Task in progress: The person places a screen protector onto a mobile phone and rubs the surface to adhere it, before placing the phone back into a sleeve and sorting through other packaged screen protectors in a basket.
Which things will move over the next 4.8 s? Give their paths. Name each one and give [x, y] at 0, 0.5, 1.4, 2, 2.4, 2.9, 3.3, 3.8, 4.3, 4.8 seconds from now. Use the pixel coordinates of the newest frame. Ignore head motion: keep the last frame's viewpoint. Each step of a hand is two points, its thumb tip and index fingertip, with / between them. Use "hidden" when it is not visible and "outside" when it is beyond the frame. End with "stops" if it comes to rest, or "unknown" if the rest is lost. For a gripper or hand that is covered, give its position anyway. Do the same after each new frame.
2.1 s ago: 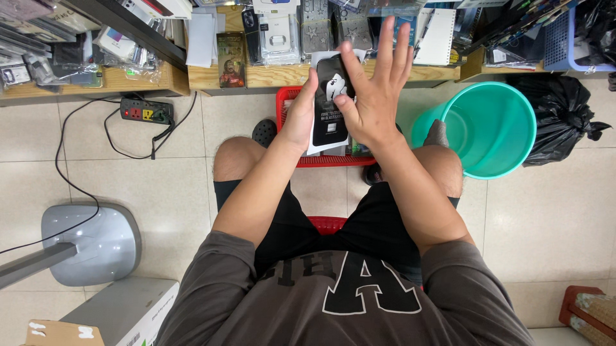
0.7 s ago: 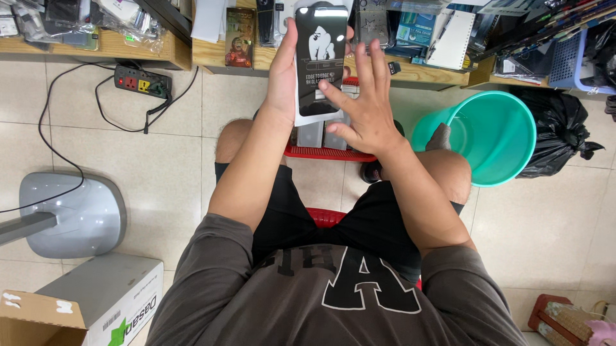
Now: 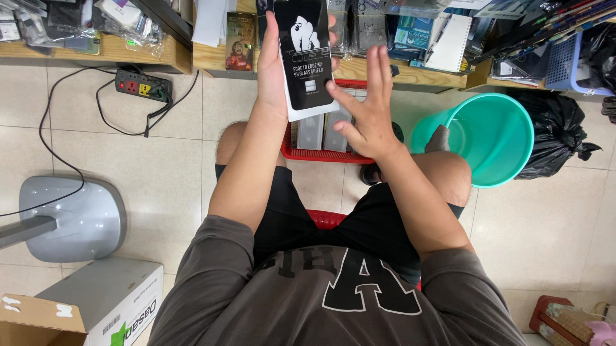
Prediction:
black glass screen protector: [305, 54] [312, 54] [320, 55] [344, 70] [361, 68] [431, 84] [411, 75] [391, 90] [406, 101] [415, 96]
white paper sleeve: [303, 65] [308, 65] [316, 67] [328, 49] [333, 57] [333, 65] [333, 68] [333, 69] [336, 77] [344, 86]
left hand: [270, 16]/[325, 15] [275, 20]/[329, 17] [290, 26]/[335, 16] [329, 41]/[345, 9] [329, 44]/[336, 5] [315, 35]/[334, 33] [317, 36]/[329, 40] [324, 36]/[335, 45] [329, 43]/[336, 42] [347, 55]/[349, 63]
right hand: [337, 127]/[328, 84] [333, 123]/[322, 92] [338, 111]/[357, 72] [340, 93]/[379, 46] [364, 88]/[388, 36] [452, 102]/[419, 46] [437, 92]/[412, 47] [405, 109]/[409, 26] [434, 79]/[415, 49] [471, 63]/[416, 53]

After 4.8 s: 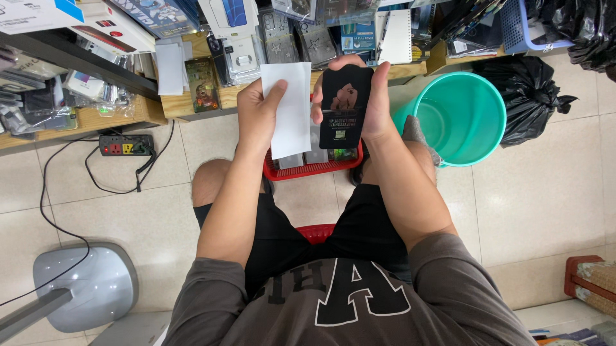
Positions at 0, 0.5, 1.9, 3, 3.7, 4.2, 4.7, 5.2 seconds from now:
black glass screen protector: [345, 106] [340, 97] [353, 64] [339, 76] hidden hidden hidden hidden
white paper sleeve: [289, 109] [289, 109] [301, 96] [312, 99] [298, 123] [286, 113] [276, 90] [286, 142]
left hand: [283, 80]/[288, 87] [285, 81]/[288, 89] [307, 95]/[298, 99] [316, 100]/[308, 104] [303, 90]/[302, 99] [287, 79]/[283, 92] [237, 58]/[232, 60] [239, 63]/[240, 57]
right hand: [384, 65]/[333, 67] [378, 47]/[326, 50] [397, 32]/[385, 36] [362, 38]/[375, 43] [332, 70]/[308, 78] [307, 85]/[302, 72] [294, 100]/[297, 106] [300, 149]/[305, 150]

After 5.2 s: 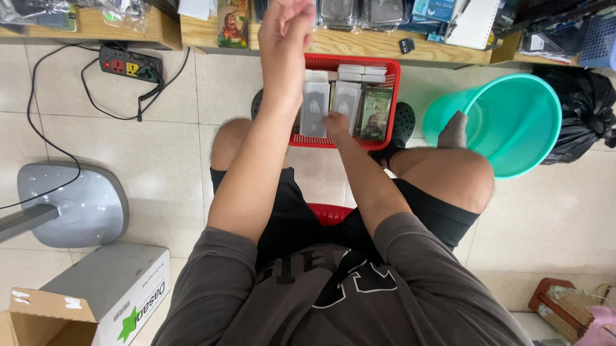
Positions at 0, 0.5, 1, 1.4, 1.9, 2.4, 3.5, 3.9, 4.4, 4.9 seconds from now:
white paper sleeve: [345, 104] [345, 104] [343, 107] [360, 95] [349, 35] [362, 38] [353, 44] [389, 109] [392, 124] [408, 147]
black glass screen protector: hidden hidden hidden hidden hidden hidden [347, 24] [385, 89] [398, 81] [447, 69]
left hand: [310, 14]/[312, 5] [327, 17]/[326, 2] [332, 20]/[338, 10] [329, 18]/[334, 11] [351, 17]/[348, 12] [363, 33]/[354, 28] [337, 26]/[374, 1] [379, 86]/[397, 81] [385, 100]/[399, 105] [394, 105]/[423, 120]
right hand: [325, 117]/[331, 120] [337, 118]/[352, 114] [349, 127]/[347, 123] [365, 104]/[362, 105] [363, 62]/[368, 59] [347, 85]/[358, 65] [344, 93]/[347, 99] [441, 39]/[428, 41] [429, 51]/[430, 55] [546, 27]/outside

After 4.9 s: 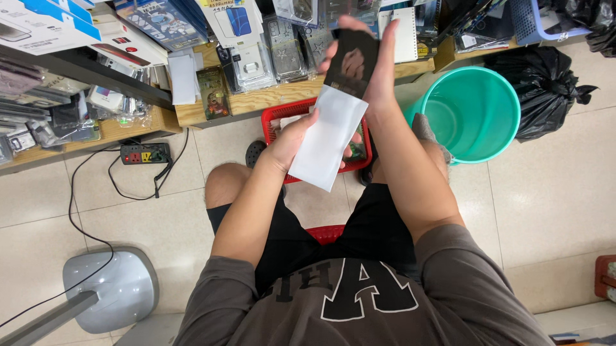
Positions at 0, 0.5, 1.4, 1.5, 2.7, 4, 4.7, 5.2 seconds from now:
white paper sleeve: [327, 137] [320, 129] [294, 105] [287, 102] [295, 112] [265, 99] [269, 101] [269, 104]
black glass screen protector: [347, 75] [331, 92] [293, 103] [286, 100] [299, 112] [270, 104] [274, 106] [274, 108]
left hand: [316, 112]/[355, 119] [305, 96]/[343, 92] [269, 84]/[305, 80] [261, 82]/[298, 75] [275, 90]/[307, 82] [242, 82]/[279, 72] [244, 84]/[281, 73] [244, 85]/[285, 75]
right hand: [398, 24]/[343, 22] [370, 34]/[320, 41] [321, 81]/[283, 78] [315, 87]/[281, 87] [299, 122]/[277, 77] [281, 177]/[254, 139] [279, 176]/[253, 140] [298, 140]/[277, 97]

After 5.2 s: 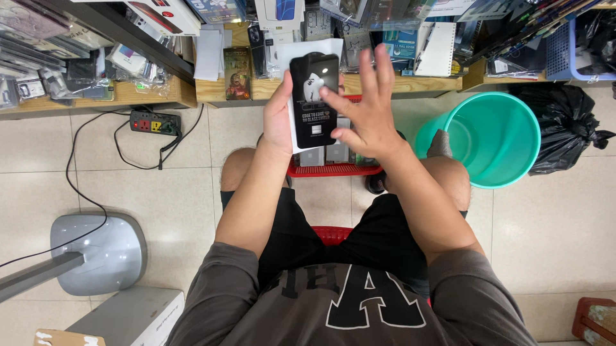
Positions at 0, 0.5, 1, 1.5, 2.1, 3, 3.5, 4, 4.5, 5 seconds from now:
white paper sleeve: [311, 94] [333, 108] [332, 106] [331, 105] [327, 101] [305, 89] [284, 85] [316, 95] [333, 108] [316, 82]
black glass screen protector: [315, 100] [337, 112] [336, 111] [334, 110] [329, 107] [309, 97] [290, 83] [318, 101] [335, 114] [327, 91]
left hand: [290, 71]/[333, 68] [322, 86]/[349, 78] [318, 89]/[350, 80] [313, 83]/[345, 77] [309, 79]/[336, 72] [281, 70]/[327, 67] [258, 57]/[300, 46] [293, 73]/[332, 71] [321, 87]/[338, 75] [305, 69]/[332, 61]
right hand: [335, 137]/[322, 89] [337, 129]/[329, 73] [333, 125]/[331, 70] [346, 114]/[352, 57] [328, 135]/[321, 79] [333, 142]/[316, 99] [317, 160]/[294, 130] [341, 130]/[320, 89] [336, 129]/[327, 76] [310, 119]/[345, 63]

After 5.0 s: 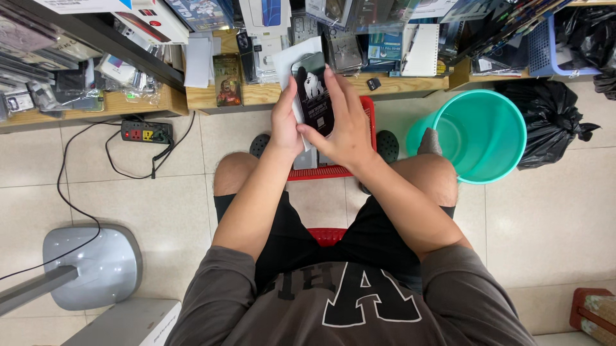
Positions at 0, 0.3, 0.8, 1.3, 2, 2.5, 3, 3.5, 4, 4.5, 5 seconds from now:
white paper sleeve: [304, 88] [304, 83] [286, 82] [301, 94] [307, 100] [312, 98] [312, 101] stops
black glass screen protector: [315, 96] [319, 95] [387, 68] [394, 83] [384, 82] [376, 82] [378, 87] [370, 84] stops
left hand: [292, 76]/[319, 67] [303, 81]/[315, 66] [275, 75]/[288, 55] [293, 82]/[299, 71] [301, 86]/[304, 77] [310, 89]/[312, 81] [311, 89]/[314, 83] [312, 90]/[317, 83] [312, 90]/[315, 81] [316, 94]/[318, 81] [317, 94]/[317, 82]
right hand: [300, 124]/[330, 69] [307, 114]/[341, 57] [414, 56]/[387, 40] [424, 61]/[402, 16] [414, 48]/[388, 34] [414, 48]/[382, 31] [414, 47]/[381, 31] [408, 51]/[374, 31] [406, 48]/[374, 32] [403, 49]/[374, 31] [400, 50]/[367, 37]

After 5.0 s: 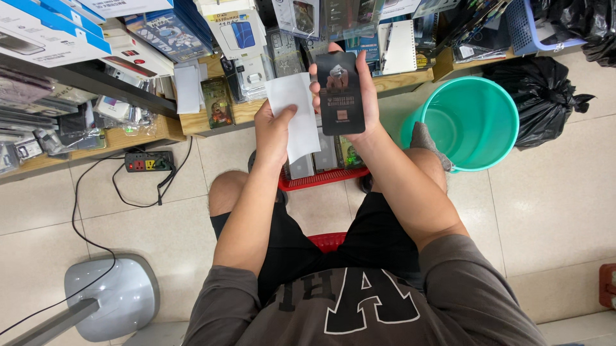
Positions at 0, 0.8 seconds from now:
white paper sleeve: [295, 116] [305, 101]
black glass screen protector: [340, 93] [365, 65]
left hand: [294, 107]/[292, 95] [302, 105]/[299, 111]
right hand: [363, 55]/[330, 46] [405, 41]/[394, 24]

